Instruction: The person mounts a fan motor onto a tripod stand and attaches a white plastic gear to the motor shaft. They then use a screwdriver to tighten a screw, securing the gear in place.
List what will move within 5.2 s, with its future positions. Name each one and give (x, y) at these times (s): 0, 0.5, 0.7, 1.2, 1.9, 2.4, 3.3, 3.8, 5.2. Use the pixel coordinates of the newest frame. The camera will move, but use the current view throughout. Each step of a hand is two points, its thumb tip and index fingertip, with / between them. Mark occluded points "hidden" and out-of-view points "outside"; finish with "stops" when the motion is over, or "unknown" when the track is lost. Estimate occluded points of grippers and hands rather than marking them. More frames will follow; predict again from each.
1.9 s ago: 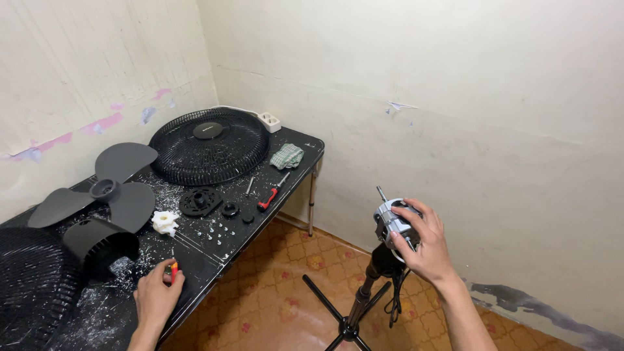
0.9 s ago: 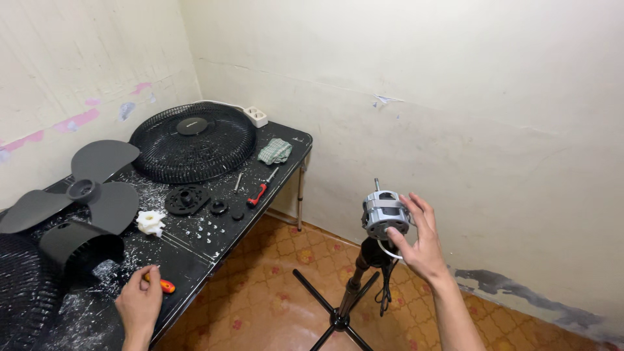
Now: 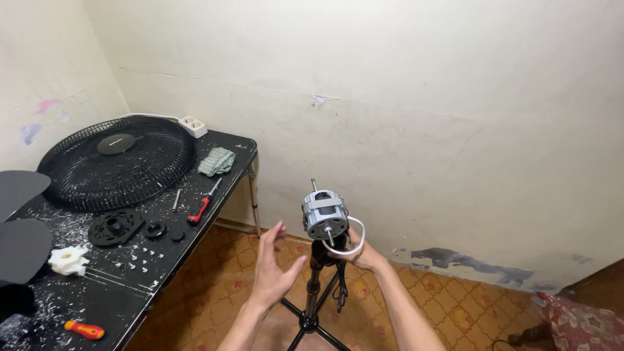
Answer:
silver fan motor on black stand: (325, 214) (310, 211) (306, 194) (312, 208) (305, 220) (309, 221) (308, 229) (324, 247) (323, 245)
left hand: (305, 259)/(279, 222) (321, 237)/(294, 193) (320, 220)/(291, 177) (322, 237)/(304, 192) (324, 262)/(320, 252) (322, 257)/(314, 241) (314, 270)/(304, 242) (343, 307)/(325, 279) (328, 291)/(339, 285)
right hand: (329, 255)/(335, 222) (316, 253)/(327, 220) (304, 243)/(326, 223) (292, 254)/(324, 237) (300, 276)/(308, 261) (342, 270)/(344, 259) (328, 269)/(323, 253) (363, 287)/(346, 274) (358, 277)/(355, 275)

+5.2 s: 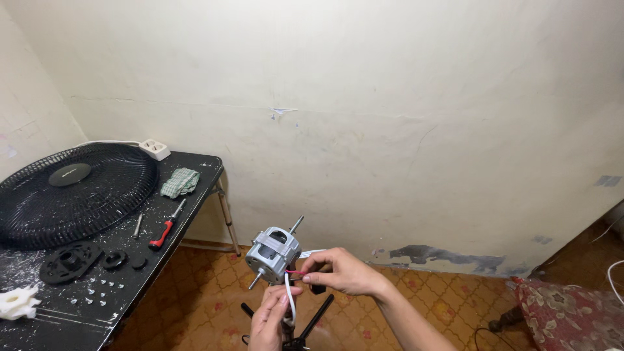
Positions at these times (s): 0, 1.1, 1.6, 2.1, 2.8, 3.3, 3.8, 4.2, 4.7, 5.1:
silver fan motor on black stand: (273, 253) (271, 251) (279, 247) (279, 247) (278, 247) (278, 250) (285, 230) (301, 227) (311, 219) (302, 217)
left hand: (283, 298)/(296, 290) (295, 293)/(280, 284) (306, 292)/(288, 280) (294, 305)/(293, 291) (312, 306)/(302, 290) (291, 280)/(254, 225) (295, 257)/(272, 214) (300, 255)/(302, 244) (315, 249)/(308, 233) (307, 248)/(302, 235)
right hand: (305, 280)/(304, 278) (305, 291)/(300, 275) (306, 296)/(310, 292) (309, 293)/(313, 285) (299, 277)/(299, 268) (305, 269)/(293, 224) (302, 252)/(300, 213) (305, 253)/(311, 209) (313, 240)/(321, 204) (305, 238)/(311, 207)

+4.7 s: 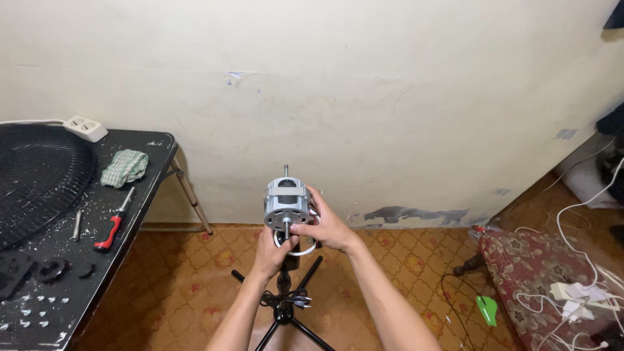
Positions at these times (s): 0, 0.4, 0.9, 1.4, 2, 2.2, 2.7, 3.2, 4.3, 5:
silver fan motor on black stand: (288, 203) (278, 202) (267, 207) (279, 211) (276, 212) (282, 209) (288, 209) (290, 211) (289, 213) (279, 209)
left hand: (295, 236)/(286, 217) (287, 237)/(279, 221) (268, 254)/(266, 228) (246, 270)/(241, 253) (63, 310)/(54, 302) (44, 328)/(2, 319) (45, 327)/outside (39, 328)/outside (35, 333)/outside (38, 332)/outside
right hand: (293, 229)/(298, 185) (283, 229)/(287, 189) (271, 235)/(278, 197) (283, 237)/(284, 217) (269, 246)/(278, 215) (275, 242)/(280, 220) (282, 241)/(284, 223) (283, 243)/(286, 227) (282, 246)/(284, 227) (277, 236)/(284, 202)

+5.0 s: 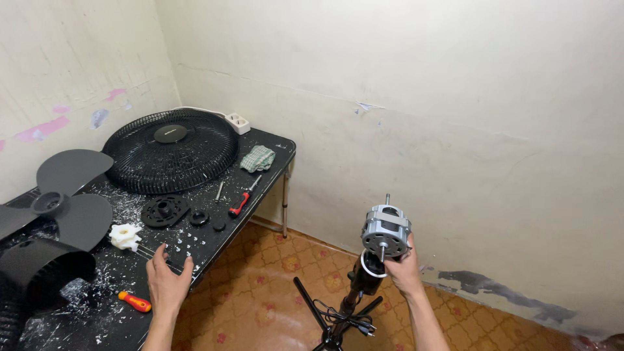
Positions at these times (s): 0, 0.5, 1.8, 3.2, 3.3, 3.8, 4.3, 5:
silver fan motor on black stand: (386, 230) (392, 238) (380, 191) (388, 195) stops
white plastic gearbox with black knob: (125, 236) (125, 236) (125, 236) (126, 235) (127, 236) (124, 237) (130, 236) (214, 229)
left hand: (189, 260)/(160, 245) (191, 259)/(162, 244) (183, 262)/(155, 248) (146, 240)/(105, 223) (146, 242)/(101, 225) (140, 241)/(107, 228) (144, 241)/(113, 231) (203, 237)/(212, 229)
right hand: (378, 253)/(392, 226) (368, 277)/(407, 258) (353, 230)/(365, 226) (359, 240)/(364, 237) (359, 239)/(362, 237) (359, 240)/(363, 237) (360, 238)/(364, 236) (373, 252)/(404, 230)

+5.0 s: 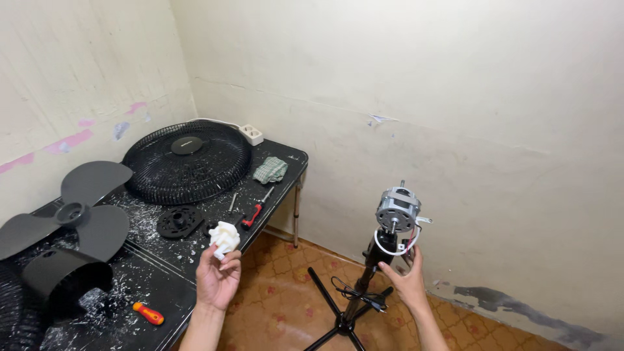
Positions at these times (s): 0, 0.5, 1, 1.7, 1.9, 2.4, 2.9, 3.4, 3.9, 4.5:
silver fan motor on black stand: (398, 210) (418, 220) stops
white plastic gearbox with black knob: (224, 238) (331, 266) (407, 283) (398, 272) (400, 273) (408, 278) (408, 280) (418, 285) (400, 278) (393, 266)
left hand: (214, 246)/(222, 238) (332, 280)/(324, 248) (402, 305)/(403, 272) (390, 291)/(392, 262) (392, 293)/(393, 263) (402, 299)/(403, 265) (402, 300)/(405, 268) (412, 315)/(404, 264) (393, 291)/(392, 254) (397, 283)/(383, 247)
right hand: (382, 264)/(414, 243) (384, 302)/(385, 288) (413, 299)/(418, 281) (407, 296)/(394, 291) (405, 296)/(401, 285) (424, 304)/(410, 285) (405, 299)/(404, 289) (397, 303)/(416, 306) (395, 303)/(397, 286) (389, 293)/(398, 281)

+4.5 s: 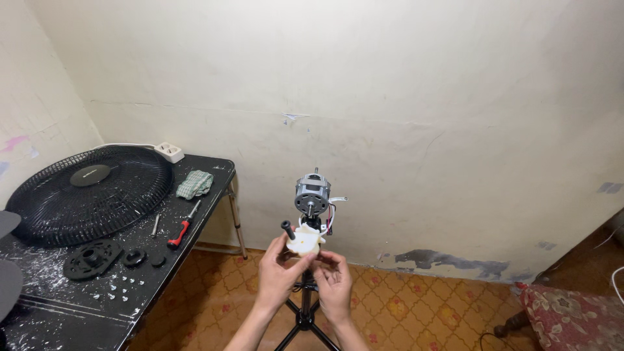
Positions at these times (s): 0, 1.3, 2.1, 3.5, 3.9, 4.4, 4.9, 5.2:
white plastic gearbox with black knob: (304, 241) (286, 211) (328, 178) (326, 184) (326, 186) (309, 189) (321, 222) (309, 231)
left hand: (311, 255)/(296, 227) (291, 225)/(279, 199) (332, 188)/(323, 167) (332, 193)/(320, 174) (332, 195)/(320, 175) (313, 204)/(303, 176) (328, 237)/(309, 209) (314, 245)/(301, 222)
right hand: (315, 267)/(322, 255) (335, 214)/(344, 198) (334, 223)/(341, 217) (335, 234)/(342, 237) (323, 241)/(326, 233) (330, 231)/(324, 237) (330, 245)/(341, 226) (340, 250)/(339, 238)

